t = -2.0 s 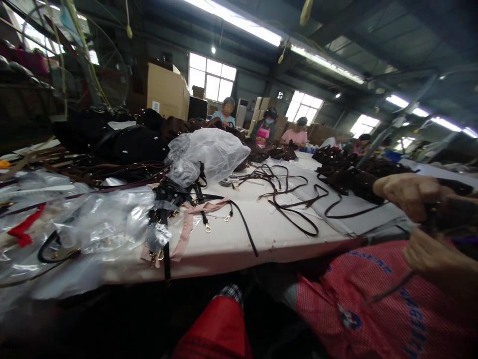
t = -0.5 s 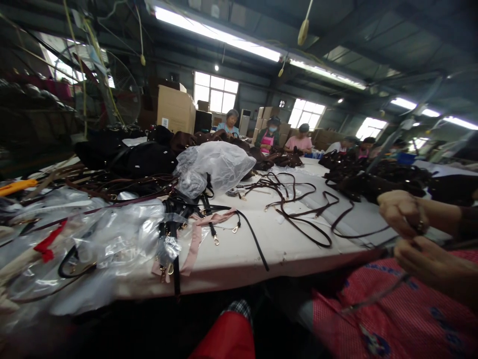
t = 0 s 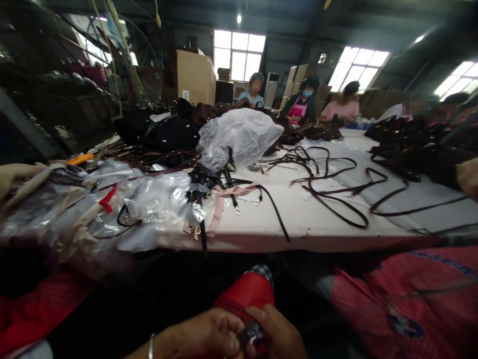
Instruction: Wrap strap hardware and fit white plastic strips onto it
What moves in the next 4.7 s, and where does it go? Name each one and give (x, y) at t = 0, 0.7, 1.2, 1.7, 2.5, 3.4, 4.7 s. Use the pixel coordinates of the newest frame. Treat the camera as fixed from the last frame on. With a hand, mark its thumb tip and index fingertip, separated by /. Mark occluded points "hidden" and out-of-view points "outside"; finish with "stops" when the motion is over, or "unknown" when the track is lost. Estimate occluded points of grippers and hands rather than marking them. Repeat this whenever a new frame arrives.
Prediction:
dark brown strap with metal clasp in clear plastic sleeve: (252, 335) (243, 322) (241, 319) (247, 325) (246, 324) (231, 328) (222, 303)
left hand: (243, 350)/(250, 352) (232, 340)/(244, 342) (230, 335)/(243, 333) (234, 340)/(246, 342) (239, 330)/(240, 327) (219, 329)/(225, 349) (213, 283)/(216, 285)
right hand: (251, 338)/(249, 313) (241, 330)/(242, 307) (248, 316)/(240, 300) (253, 316)/(242, 308) (255, 322)/(242, 311) (235, 325)/(230, 307) (214, 316)/(202, 304)

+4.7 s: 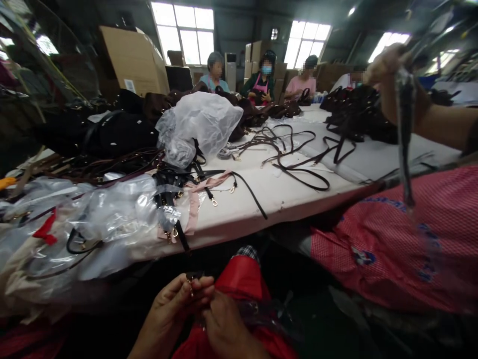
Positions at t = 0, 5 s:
dark brown strap with metal clasp in clear plastic sleeve: (209, 297) (222, 350)
left hand: (194, 282)/(200, 283) outside/(221, 351)

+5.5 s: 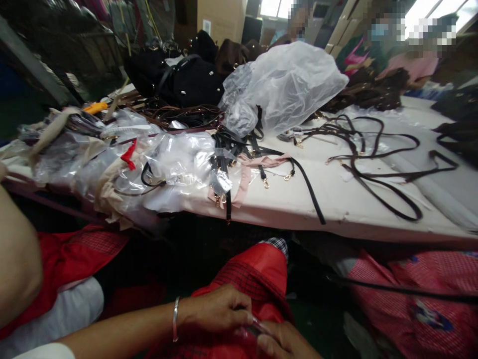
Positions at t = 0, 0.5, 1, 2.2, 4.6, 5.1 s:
dark brown strap with metal clasp in clear plastic sleeve: (256, 326) (259, 325) (266, 317) (304, 292) (291, 316) (282, 304)
left hand: (253, 323)/(247, 330) (251, 327)/(250, 326) (270, 320)/(255, 326) (316, 297)/(318, 307) (284, 342)/(284, 324) (276, 304)/(265, 314)

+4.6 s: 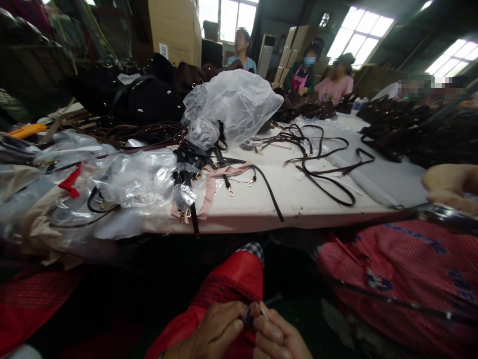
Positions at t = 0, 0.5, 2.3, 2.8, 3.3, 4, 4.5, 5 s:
dark brown strap with metal clasp in clear plastic sleeve: (249, 317) (249, 308) (234, 263) (245, 278) (253, 299) (266, 285) (260, 278) (250, 248)
left hand: (242, 346)/(244, 327) (241, 310)/(233, 323) (232, 243)/(242, 252) (239, 291)/(242, 287) (244, 302)/(238, 309) (265, 267)/(264, 293) (263, 259)/(265, 280) (251, 238)/(258, 245)
right hand: (265, 307)/(277, 337) (264, 313)/(262, 321) unknown

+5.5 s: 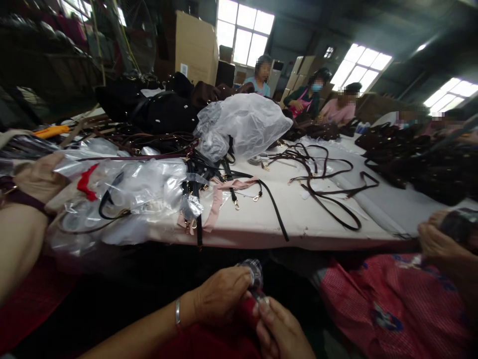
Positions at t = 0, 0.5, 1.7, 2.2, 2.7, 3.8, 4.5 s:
dark brown strap with metal clasp in clear plastic sleeve: (255, 281) (249, 303) (260, 290) (249, 271) (252, 280) (253, 314) (251, 310)
left hand: (250, 297)/(254, 295) (242, 311)/(237, 318) (255, 265)/(265, 292) (245, 254)/(255, 267) (243, 299)/(256, 289) (255, 293)/(257, 322) (253, 283)/(256, 314)
right hand: (260, 298)/(253, 316) (260, 295)/(258, 308) (252, 312)/(262, 282) (251, 299)/(242, 314) (253, 301)/(243, 322) (273, 305)/(258, 308) (248, 339)/(253, 292)

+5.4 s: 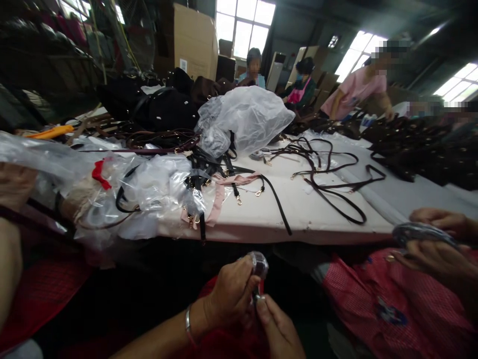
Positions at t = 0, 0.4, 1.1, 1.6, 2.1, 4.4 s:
dark brown strap with metal clasp in clear plastic sleeve: (258, 272) (259, 288) (260, 320) (266, 325) (256, 308) (248, 287)
left hand: (258, 282)/(263, 281) (255, 305)/(259, 303) (256, 330)/(253, 331) (259, 325)/(251, 346) (253, 274)/(256, 311) (244, 301)/(247, 308)
right hand: (258, 298)/(246, 308) (266, 298)/(255, 315) (275, 317)/(277, 326) (267, 300)/(272, 320) (280, 294)/(261, 298) (260, 305)/(249, 332)

